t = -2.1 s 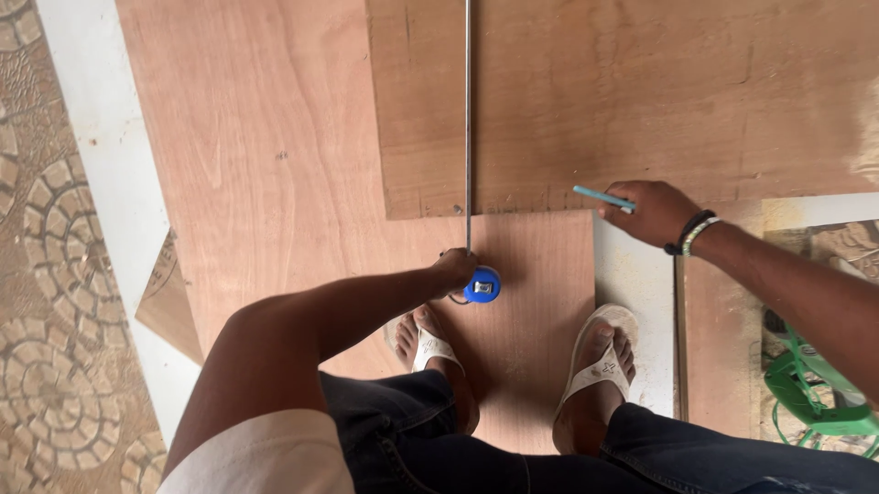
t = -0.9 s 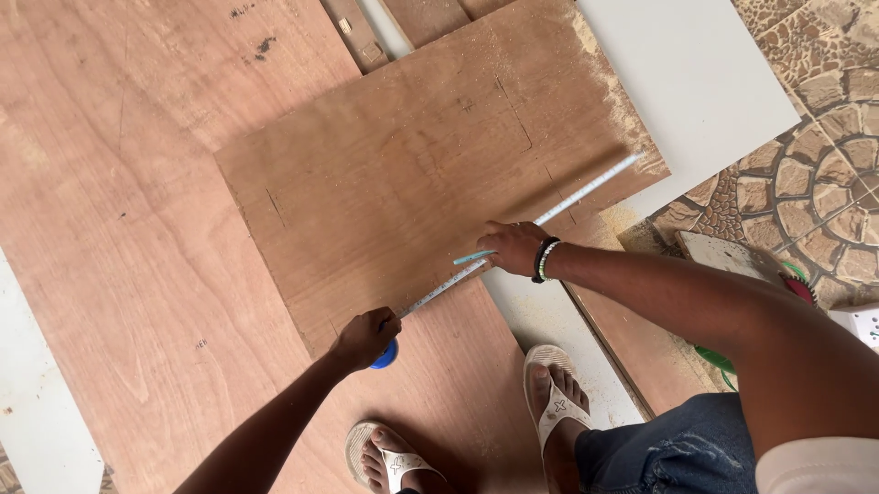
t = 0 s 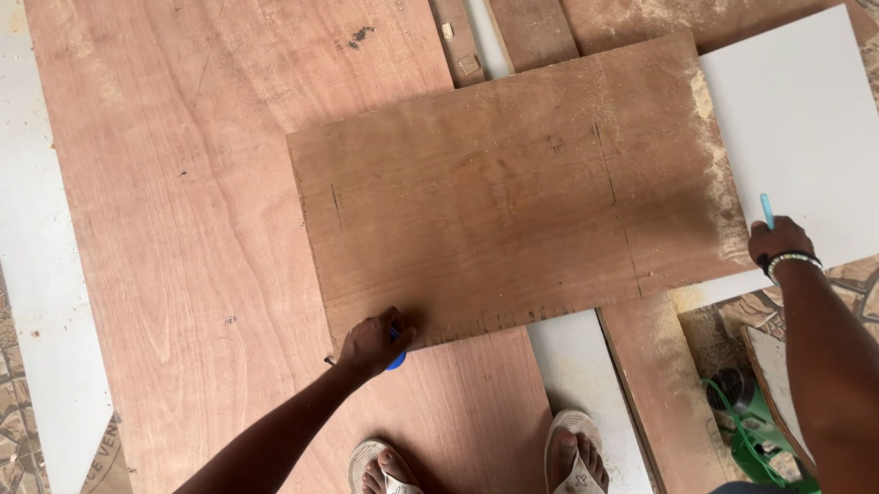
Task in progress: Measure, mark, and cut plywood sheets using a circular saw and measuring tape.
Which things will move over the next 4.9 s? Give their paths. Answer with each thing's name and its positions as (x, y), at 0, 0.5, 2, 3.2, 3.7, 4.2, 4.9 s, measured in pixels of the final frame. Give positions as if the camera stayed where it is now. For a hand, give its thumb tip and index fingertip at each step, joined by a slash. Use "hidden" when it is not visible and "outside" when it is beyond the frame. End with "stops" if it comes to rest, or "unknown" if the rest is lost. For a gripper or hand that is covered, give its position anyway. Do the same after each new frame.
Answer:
blue and white tape measure: (393, 353) (389, 350) (359, 327) (319, 349) stops
rectangular brown plywood board: (519, 199) (517, 195) (150, 248) stops
square plywood board with one white face: (797, 137) (797, 137) (797, 137) (773, 176) (702, 167) (615, 156) (498, 232)
left hand: (412, 332)/(397, 329) (409, 330)/(397, 327) (373, 344)/(372, 326) (437, 333)/(435, 319) (341, 335)/(323, 282) (412, 301)/(295, 197) (234, 270)/(325, 249)
right hand: (758, 222)/(769, 230) (747, 211)/(753, 226) outside/(854, 141) (823, 256)/(804, 268) unknown

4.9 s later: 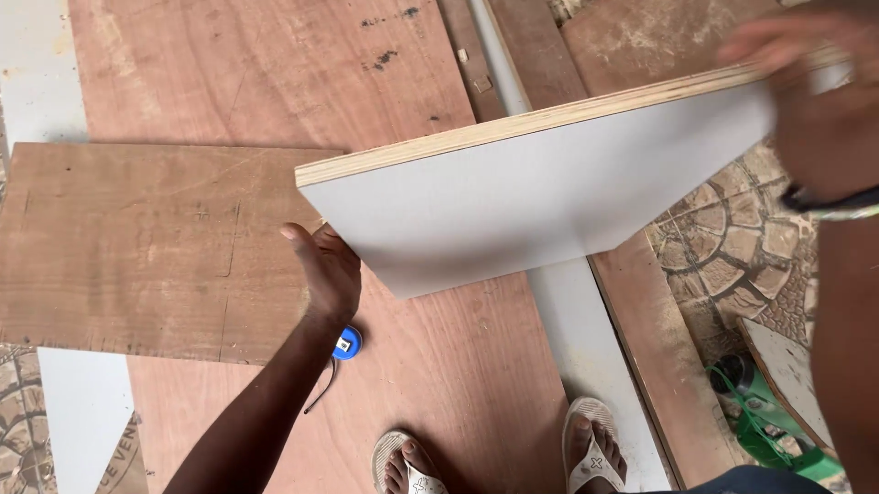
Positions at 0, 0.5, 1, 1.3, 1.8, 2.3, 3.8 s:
blue and white tape measure: (345, 343) (345, 343) (345, 343) (345, 343) (355, 336) (486, 321) (644, 332)
square plywood board with one white face: (536, 192) (558, 210) (570, 295) (499, 259) (484, 252) (494, 313) (494, 313)
left hand: (298, 231)/(370, 223) (330, 245)/(345, 245) (405, 304)/(423, 310) (411, 298)/(400, 302) (361, 356)/(354, 315) (495, 335)/(469, 304) (381, 387)/(376, 389)
right hand: (725, 79)/(715, 58) (726, 156)/(716, 168) (729, 237)/(716, 236) (602, 263)/(611, 265) (573, 250)/(600, 226) (518, 312)/(503, 305) (625, 332)/(634, 337)

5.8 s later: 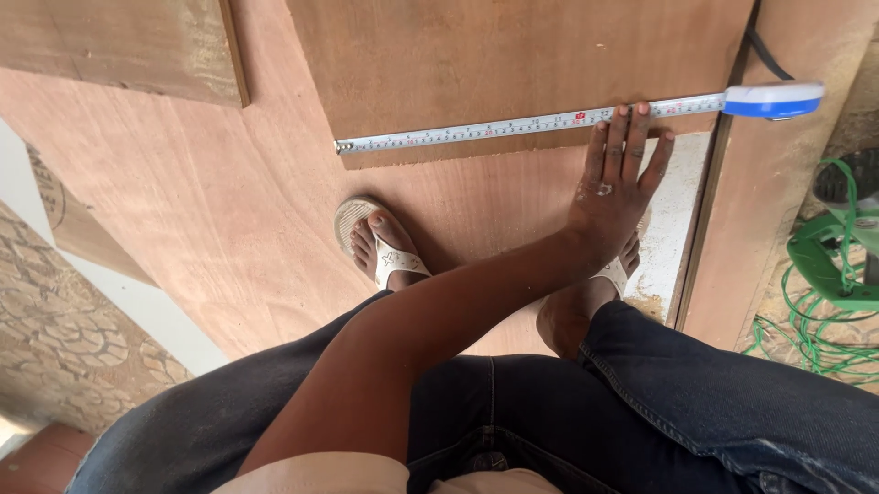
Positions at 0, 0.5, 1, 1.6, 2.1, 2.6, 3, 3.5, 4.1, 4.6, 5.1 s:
light blue pen: hidden (698, 82) (680, 92) (677, 98) (675, 100) (675, 102) (724, 82) (695, 94) (686, 95) (676, 95) (674, 91)
right hand: (811, 118)/(822, 99) (677, 81)/(667, 84) (643, 95)/(647, 93) (640, 100)/(647, 100) (638, 101)/(647, 101) (638, 101)/(648, 101) (682, 76)/(689, 79) (651, 95)/(665, 89) (631, 102)/(647, 96) (632, 106)/(643, 99) (622, 101)/(637, 90)

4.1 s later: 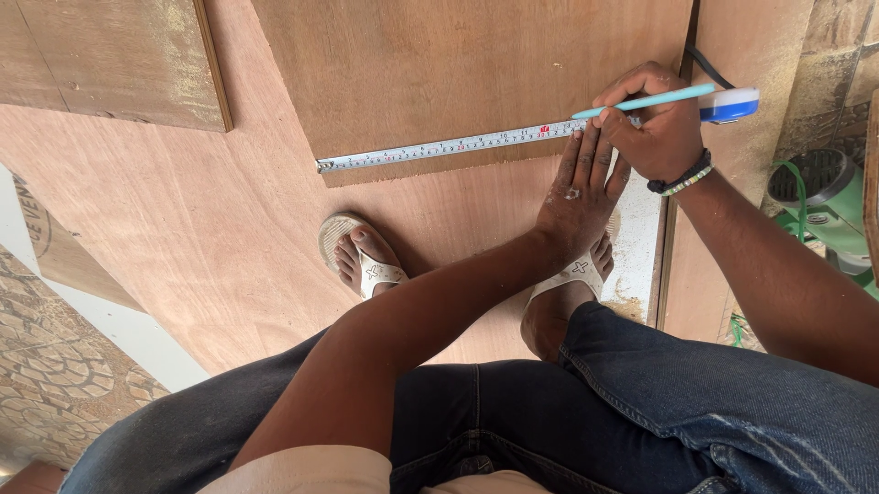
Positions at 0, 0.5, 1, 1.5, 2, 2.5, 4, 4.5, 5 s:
blue and white tape measure: (728, 106) (728, 106) (728, 106) (728, 106) (728, 106) (728, 106) outside (794, 14) (726, 153)
light blue pen: (643, 102) (634, 102) (631, 98) (611, 118) (608, 120) (625, 96) outside (799, 36) (733, 129)
left hand: (612, 218)/(624, 146) (606, 216)/(623, 152) (608, 221)/(623, 153) (598, 220)/(612, 162) (600, 213)/(611, 163) (608, 212)/(620, 150) (606, 51)/outside (603, 222)/(620, 202) (602, 244)/(608, 233)
right hand: (594, 109)/(607, 104) (595, 114)/(604, 106) (585, 109)/(598, 98) (576, 121)/(585, 113) (567, 124)/(580, 118) (583, 89)/(588, 88) outside (758, 25)/(769, 25) (699, 127)/(712, 123)

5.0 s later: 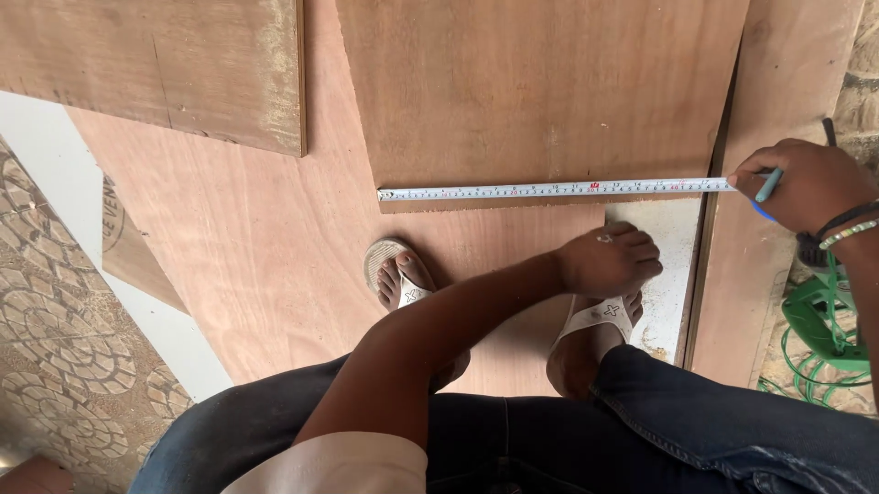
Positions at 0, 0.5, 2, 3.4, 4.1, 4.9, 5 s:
blue and white tape measure: (765, 203) (759, 202) (727, 182) (754, 156) (754, 156) (728, 167) (733, 172)
light blue pen: (769, 185) (758, 181) (725, 168) (679, 159) (668, 170) (750, 145) (732, 178)
left hand: (640, 281)/(646, 271) (652, 282)/(658, 268) (656, 240)/(675, 187) (633, 254)/(665, 209) (635, 258)/(663, 214) (644, 245)/(674, 203) (642, 242)/(663, 203)
right hand: (736, 181)/(748, 179) (731, 178)/(744, 173) (700, 168)/(718, 160) (636, 159)/(645, 155) (628, 169)/(639, 164) (726, 141)/(744, 128) (708, 182)/(722, 164)

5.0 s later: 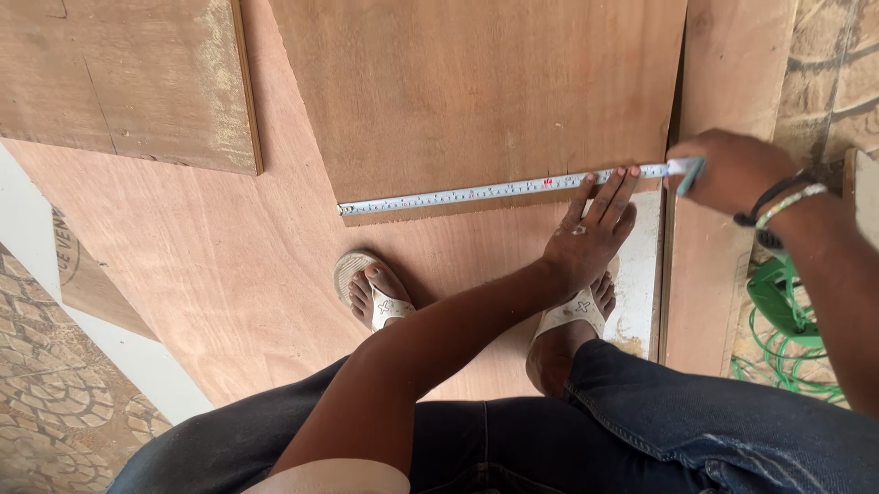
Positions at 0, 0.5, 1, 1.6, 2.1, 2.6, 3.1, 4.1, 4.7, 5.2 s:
blue and white tape measure: (689, 172) outside outside outside outside outside outside outside outside (530, 240)
light blue pen: (689, 177) outside outside outside outside outside outside outside outside (576, 225)
left hand: (609, 244)/(626, 205) (633, 221)/(647, 185) (612, 143)/(609, 107) outside outside outside outside outside outside (524, 284)/(552, 200)
right hand: (668, 182)/(679, 163) outside outside outside outside outside outside outside outside (536, 230)/(535, 222)

